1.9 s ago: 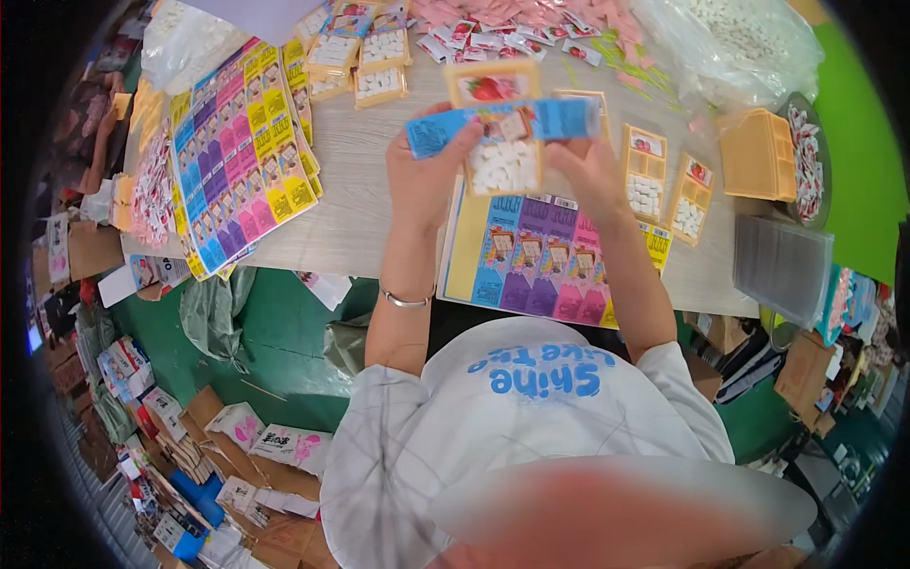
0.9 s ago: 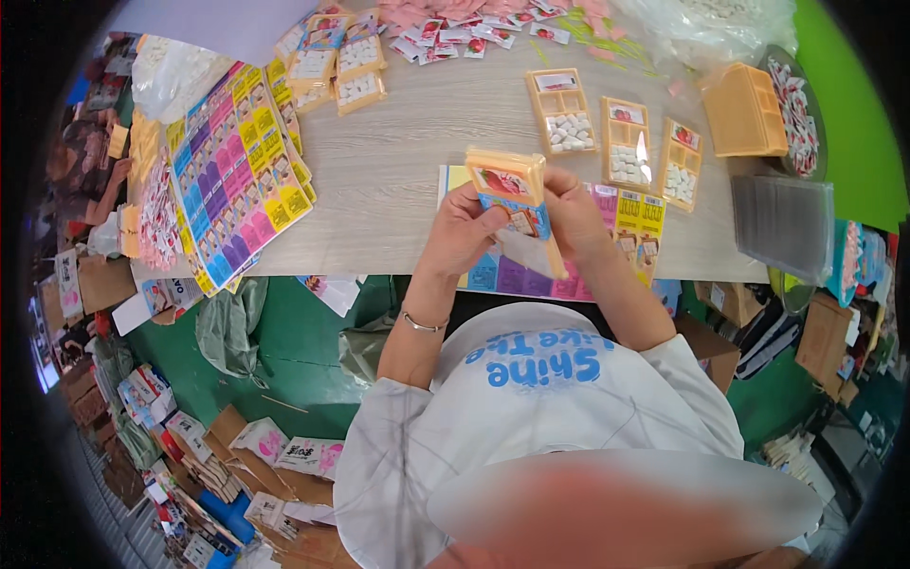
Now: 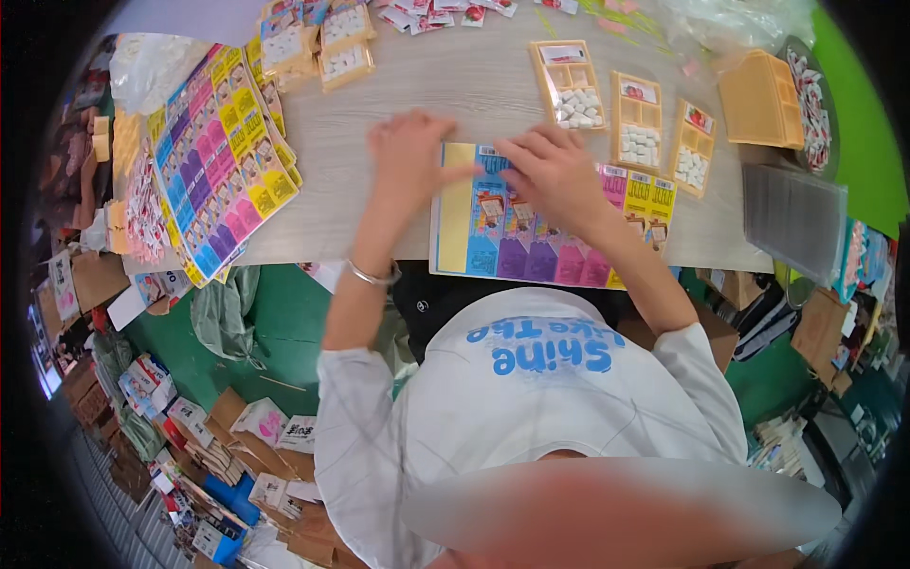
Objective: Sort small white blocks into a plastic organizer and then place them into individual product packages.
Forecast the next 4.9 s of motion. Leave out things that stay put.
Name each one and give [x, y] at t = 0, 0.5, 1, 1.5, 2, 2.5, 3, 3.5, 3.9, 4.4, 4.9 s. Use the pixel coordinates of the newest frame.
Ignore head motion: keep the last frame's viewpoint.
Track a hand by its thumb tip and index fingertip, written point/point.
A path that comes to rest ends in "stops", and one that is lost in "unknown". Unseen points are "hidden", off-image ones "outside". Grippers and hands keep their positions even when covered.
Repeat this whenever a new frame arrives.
filled orange tray package: [567, 85] [567, 85] [567, 85] [567, 85] [567, 85] [492, 80] [493, 92] [497, 87] [510, 97] [537, 128] [537, 183]
blue label strip: [486, 213] [486, 213] [486, 213] [484, 219] [614, 350] [612, 227] [495, 74] [500, 72] [499, 87] [554, 131] [538, 186]
left hand: [471, 157]/[450, 127] [464, 155]/[456, 150] [454, 155]/[446, 151] [455, 152]/[446, 149] [453, 144]/[451, 137] [553, 118]/[527, 50] [469, 72]/[464, 88] [482, 75]/[447, 85] [484, 86]/[470, 72] [503, 131]/[484, 125] [507, 174]/[527, 157]
right hand: [512, 169]/[503, 146] [500, 164]/[485, 147] [560, 251]/[540, 246] [488, 160]/[483, 152] [690, 366]/[704, 351] [672, 226]/[678, 201] [533, 59]/[536, 54] [525, 68]/[541, 62] [552, 85]/[550, 74] [559, 145]/[562, 134] [558, 173]/[547, 160]

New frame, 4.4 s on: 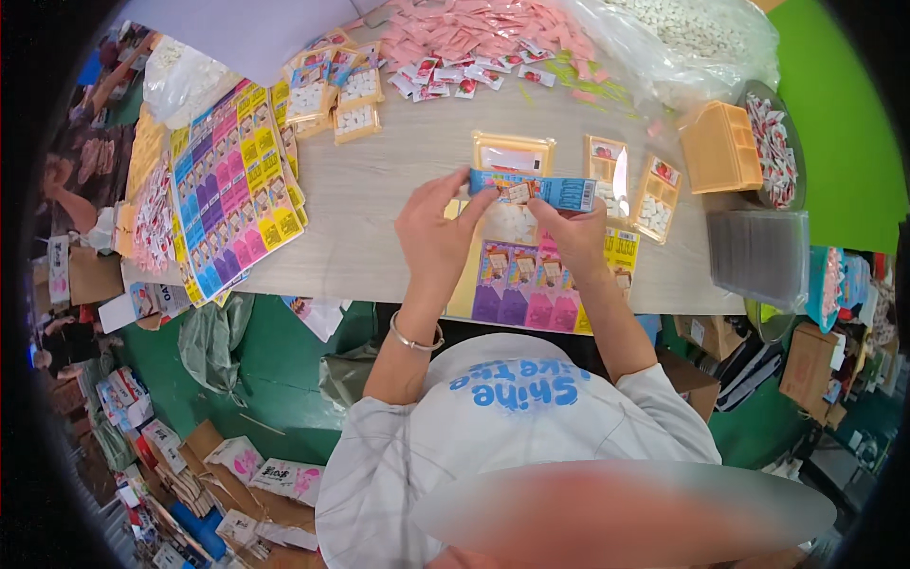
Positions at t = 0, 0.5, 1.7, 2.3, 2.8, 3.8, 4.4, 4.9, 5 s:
filled orange tray package: [512, 188] [509, 235] hidden hidden hidden hidden hidden hidden hidden
filled orange tray package: [607, 176] [607, 176] [607, 176] [607, 176] [550, 158] [515, 169] [547, 175] [519, 211] [518, 219]
blue label strip: [526, 191] [511, 238] hidden hidden hidden hidden hidden hidden hidden
purple label strip: [491, 277] [491, 277] [493, 272] [533, 355] [600, 186] [519, 158] [541, 173] [529, 209] [524, 222]
left hand: [483, 190]/[467, 184] [483, 225]/[501, 212] [474, 223]/[468, 207] [473, 227]/[460, 208] [581, 194]/[579, 133] [507, 158]/[479, 154] [496, 175]/[462, 150] [505, 219]/[511, 191] [499, 226]/[508, 199]
right hand: [530, 203]/[533, 193] [527, 226]/[518, 214] [501, 227]/[494, 201] [596, 381]/[611, 370] [656, 196]/[670, 167] [538, 158]/[564, 139] [549, 186]/[554, 172] [548, 211]/[546, 206] [553, 210]/[546, 209]

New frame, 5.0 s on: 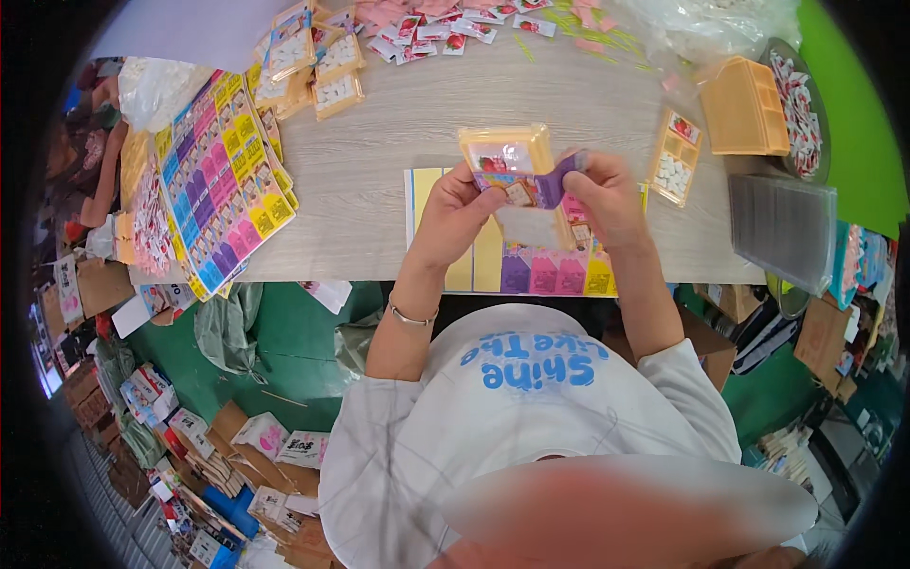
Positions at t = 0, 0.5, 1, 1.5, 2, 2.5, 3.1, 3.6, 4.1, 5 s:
filled orange tray package: [518, 186] [495, 165] hidden hidden hidden hidden hidden hidden hidden hidden
filled orange tray package: [675, 156] [675, 156] [633, 128] [535, 105] [535, 105] [535, 105] [535, 105] [535, 105] [535, 105] [528, 93]
purple label strip: [526, 186] [498, 171] hidden hidden hidden hidden hidden hidden hidden hidden
purple label strip: [516, 269] [516, 269] [516, 269] [516, 269] [516, 269] [516, 269] [514, 250] [515, 249] [516, 251] [563, 140]
left hand: [498, 193]/[506, 163] [467, 170]/[469, 141] [249, 66]/[227, 76] [496, 187]/[484, 171] [488, 175]/[484, 169] [487, 173]/[483, 166] [494, 178]/[487, 172] [499, 173]/[495, 175] [498, 173]/[492, 175] [567, 133]/[551, 66]
right hand: [557, 174]/[550, 173] [513, 166]/[516, 148] [627, 160]/[637, 128] [522, 187]/[511, 171] [521, 188]/[521, 180] [533, 195]/[521, 179] [531, 187]/[528, 169] [534, 198]/[520, 187] [525, 196]/[517, 185] [611, 136]/[629, 112]

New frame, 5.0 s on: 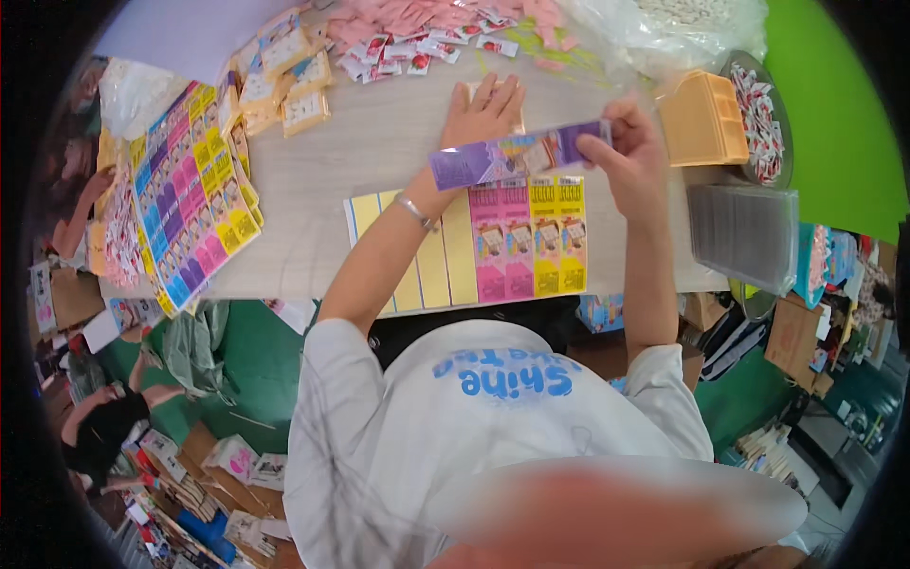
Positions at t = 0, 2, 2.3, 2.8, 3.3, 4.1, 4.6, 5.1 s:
filled orange tray package: [493, 111] [495, 186] [482, 198] [483, 197] [261, 62] hidden hidden hidden
purple label strip: [522, 154] [514, 191] [495, 200] [493, 209] hidden hidden hidden hidden
orange compartment tray: hidden hidden hidden hidden hidden [727, 110] [441, 113] [424, 116]
left hand: [531, 151]/[517, 85] [476, 191]/[474, 164] [459, 193]/[471, 169] [461, 195]/[473, 170] [270, 92]/[271, 76] [491, 212]/[491, 163] [406, 112]/[395, 85] [437, 134]/[434, 91]
right hand: [573, 151]/[590, 128] [504, 201]/[504, 181] [533, 191]/[530, 174] [488, 176]/[491, 162] [511, 166]/[518, 123] [721, 118]/[725, 129] [431, 143]/[440, 150] [716, 111]/[724, 120]

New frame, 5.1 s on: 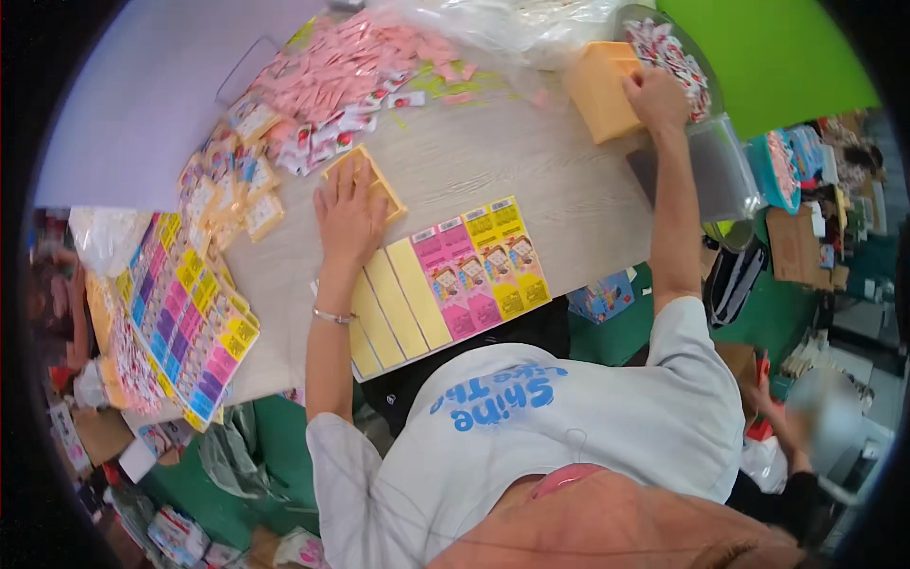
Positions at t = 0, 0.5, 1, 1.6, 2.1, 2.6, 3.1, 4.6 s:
orange compartment tray: [364, 188] [344, 201] [331, 198] [327, 193] [322, 207] stops
orange compartment tray: [623, 68] [392, 167] [392, 175] [385, 181] [374, 185] [367, 178] [362, 174] [351, 196]
orange compartment tray: hidden hidden [622, 68] [646, 47] [426, 164] [426, 156] [419, 157] [398, 172]
orange compartment tray: hidden hidden hidden hidden hidden [625, 70] [466, 133] [439, 142]
left hand: [382, 198]/[365, 161] [384, 217]/[348, 167] [402, 217]/[379, 169] [390, 222]/[369, 179] [418, 220]/[396, 166] [440, 194]/[422, 146] [440, 194]/[419, 145] [512, 174]/[495, 128]
right hand: [624, 75]/[635, 80] [388, 185]/[401, 186] [623, 79]/[639, 82] [633, 69]/[641, 76] [458, 139]/[463, 137] [629, 83]/[636, 85] [461, 156]/[473, 155] [567, 14]/[577, 2]

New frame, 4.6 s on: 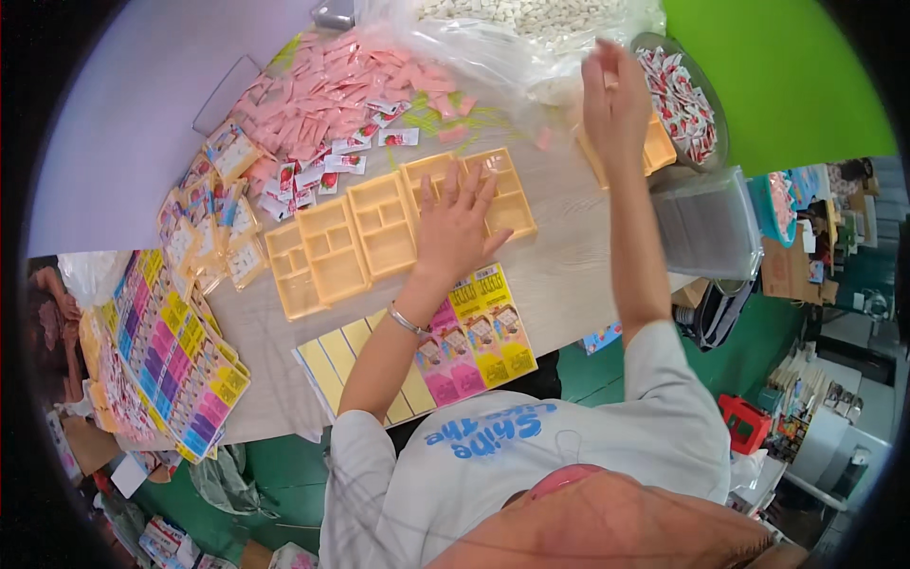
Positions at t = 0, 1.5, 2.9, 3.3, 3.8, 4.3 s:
orange compartment tray: [431, 192] [439, 195] [444, 215] stops
handful of small white blocks: hidden [518, 215] [505, 226] [505, 227] [515, 237] [520, 235]
left hand: [507, 227]/[493, 176] [513, 252]/[501, 185] [533, 299]/[535, 250] [540, 295]/[529, 245] [515, 268]/[507, 218] [528, 279]/[521, 226]
right hand: [587, 56]/[599, 41] [521, 170]/[511, 172] [529, 217]/[526, 202] [531, 224]/[531, 211] [526, 229]/[523, 219] [517, 199]/[513, 189]

